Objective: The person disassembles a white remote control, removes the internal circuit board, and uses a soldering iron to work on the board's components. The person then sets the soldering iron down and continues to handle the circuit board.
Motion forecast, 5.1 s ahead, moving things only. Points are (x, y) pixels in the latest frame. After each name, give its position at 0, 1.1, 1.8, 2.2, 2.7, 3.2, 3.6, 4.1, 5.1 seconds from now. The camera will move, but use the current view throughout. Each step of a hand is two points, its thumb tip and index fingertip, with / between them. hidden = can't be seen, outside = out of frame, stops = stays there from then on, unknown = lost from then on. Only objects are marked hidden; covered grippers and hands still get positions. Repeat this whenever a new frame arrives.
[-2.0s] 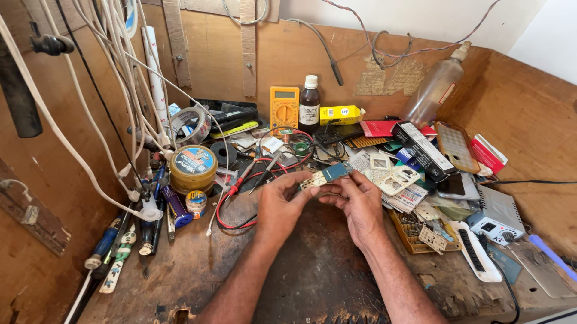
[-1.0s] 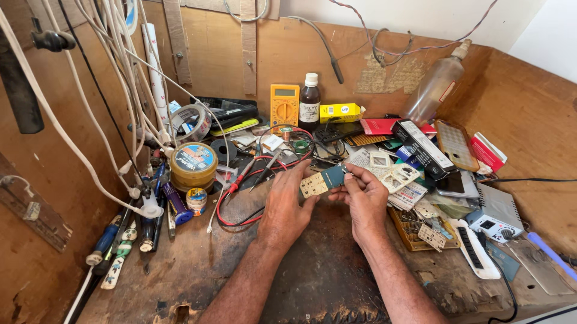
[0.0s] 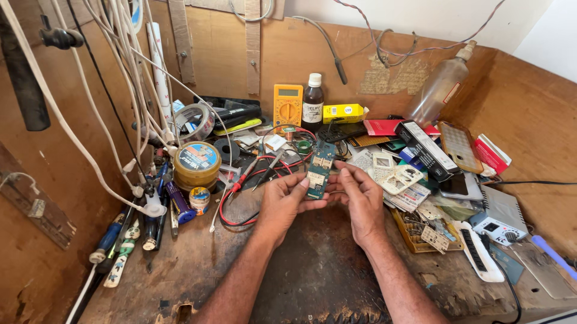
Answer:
blue-green circuit board: (319, 169) (311, 181) (302, 176) (305, 176) (304, 176) (301, 177) stops
left hand: (306, 179)/(319, 176) (314, 183)/(312, 170) (309, 181)/(306, 164) (311, 186)/(309, 168) (311, 185)/(308, 169) (293, 172)/(295, 162) (302, 175)/(297, 168) (302, 175)/(291, 164) (302, 176)/(291, 166)
right hand: (346, 172)/(335, 163) (325, 182)/(323, 175) (317, 187)/(317, 182) (315, 189)/(317, 185) (317, 188)/(320, 183) (328, 180)/(326, 176) (323, 179)/(324, 175) (323, 180)/(325, 173) (124, 245)/(139, 241)

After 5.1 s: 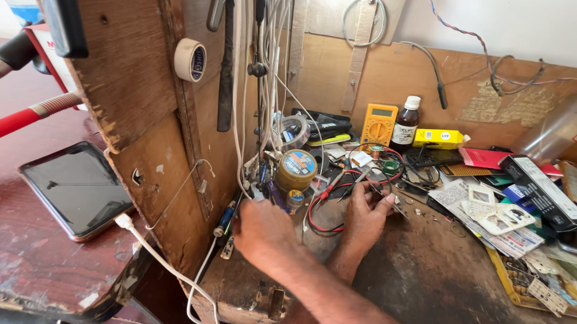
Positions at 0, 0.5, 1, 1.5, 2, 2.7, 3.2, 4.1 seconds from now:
metal tweezers: hidden hidden hidden hidden (260, 233) (437, 254) (440, 224) (412, 209)
left hand: (391, 196)/(379, 184) (392, 197)/(381, 185) (393, 198)/(382, 186) (393, 199)/(382, 186) (392, 201)/(383, 188) (386, 199)/(381, 184) (387, 198)/(383, 184) (373, 186)/(376, 180)
right hand: (236, 226)/(246, 226) (237, 234)/(246, 224) (238, 208)/(240, 216) (235, 209)/(249, 219) (261, 225)/(277, 238) (443, 266)/(450, 275) (438, 228)/(447, 234) (416, 216)/(413, 208)

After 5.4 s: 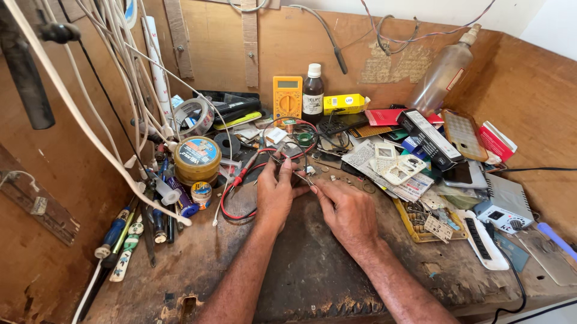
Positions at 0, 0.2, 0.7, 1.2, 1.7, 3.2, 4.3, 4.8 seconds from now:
blue-green circuit board: (294, 173) (294, 172) (296, 174) (293, 173) (295, 173) (299, 176) (303, 178) (305, 178)
metal tweezers: (308, 182) (309, 181) (313, 183) (313, 184) (315, 184) (341, 180) (343, 182) (346, 185)
left hand: (287, 160)/(287, 150) (288, 160)/(291, 153) (292, 160)/(291, 164) (288, 166)/(288, 154) (287, 168)/(289, 154) (289, 167)/(293, 154) (293, 171)/(288, 155) (296, 171)/(293, 154)
right hand: (315, 191)/(317, 183) (317, 191)/(319, 181) (318, 190)/(320, 180) (316, 188)/(319, 182) (316, 189)/(318, 182) (334, 176)/(340, 173) (341, 188)/(346, 178) (340, 182)/(344, 177)

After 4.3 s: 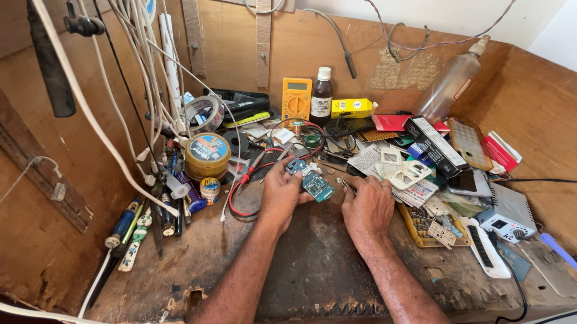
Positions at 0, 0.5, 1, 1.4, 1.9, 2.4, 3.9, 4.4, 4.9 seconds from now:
blue-green circuit board: (309, 179) (311, 180) (312, 181) (319, 171) (335, 191) (328, 180) (325, 191) (308, 201) (308, 201)
left hand: (299, 173)/(295, 156) (303, 172)/(300, 156) (305, 174)/(304, 156) (304, 168)/(298, 158) (330, 191)/(330, 181) (320, 183)/(316, 174) (315, 189)/(314, 182) (302, 183)/(304, 170) (213, 186)/(210, 162)
right hand: (346, 191)/(351, 181) (345, 185)/(349, 180) (343, 183)/(347, 181) (337, 178)/(343, 169) (350, 178)/(359, 160) (339, 185)/(342, 168) (353, 176)/(353, 172) (347, 178)/(349, 172) (342, 179)/(345, 172)

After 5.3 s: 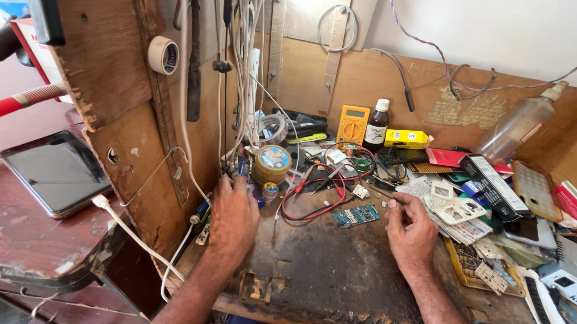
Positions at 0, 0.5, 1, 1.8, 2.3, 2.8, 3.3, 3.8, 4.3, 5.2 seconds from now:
clear syringe with blue label: (244, 178) (244, 174) (287, 201) (384, 187) (379, 198) (370, 199) (361, 190) (326, 172) (316, 182) (323, 179)
purple-labeled flux tube: (256, 192) (256, 192) (256, 192) (256, 192) (256, 192) (256, 192) (256, 192) (256, 196) (247, 196) (379, 192)
left hand: (250, 196)/(242, 182) (249, 192)/(246, 184) (278, 199)/(283, 195) (385, 222)/(395, 205) (362, 181)/(364, 178) (347, 179)/(345, 173) (258, 202)/(244, 175) (262, 204)/(249, 184) (250, 199)/(244, 184) (396, 227)/(408, 201)
right hand: (393, 203)/(396, 197) (392, 204)/(393, 199) (392, 204)/(393, 199) (396, 206)/(383, 205) (392, 203)/(381, 205) (380, 211)/(375, 203) (374, 200)/(374, 192) (325, 170)/(333, 168) (312, 189)/(329, 175) (413, 197)/(385, 195)

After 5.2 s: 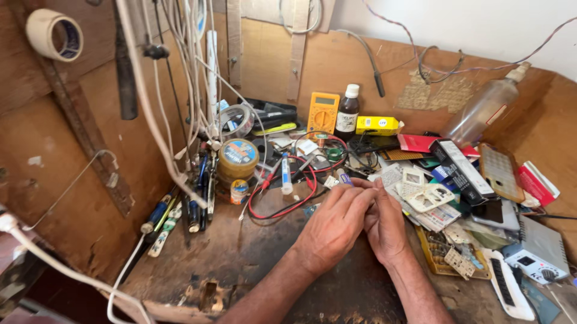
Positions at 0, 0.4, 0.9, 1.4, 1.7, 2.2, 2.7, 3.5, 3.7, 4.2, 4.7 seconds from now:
purple-labeled flux tube: (347, 181) (369, 195) (361, 189) (352, 188) (350, 187) (351, 187) (354, 188) (369, 186) (368, 187) (367, 188) (363, 184)
left hand: (364, 217)/(374, 190) (353, 192)/(359, 171) (335, 169)/(346, 168) (335, 171)/(338, 170) (334, 169)/(336, 172) (333, 169)/(341, 164) (334, 169)/(335, 173) (316, 185)/(322, 164) (318, 186)/(326, 162) (314, 185)/(320, 159) (335, 183)/(335, 172)
right hand: (381, 184)/(354, 183) (374, 187)/(362, 181) (375, 185)/(360, 183) (364, 186)/(351, 183) (359, 188)/(350, 183) (364, 186)/(353, 184) (367, 185)/(356, 184) (382, 184)/(370, 181) (380, 184)/(369, 181) (381, 184)/(370, 182) (376, 181)/(365, 174)

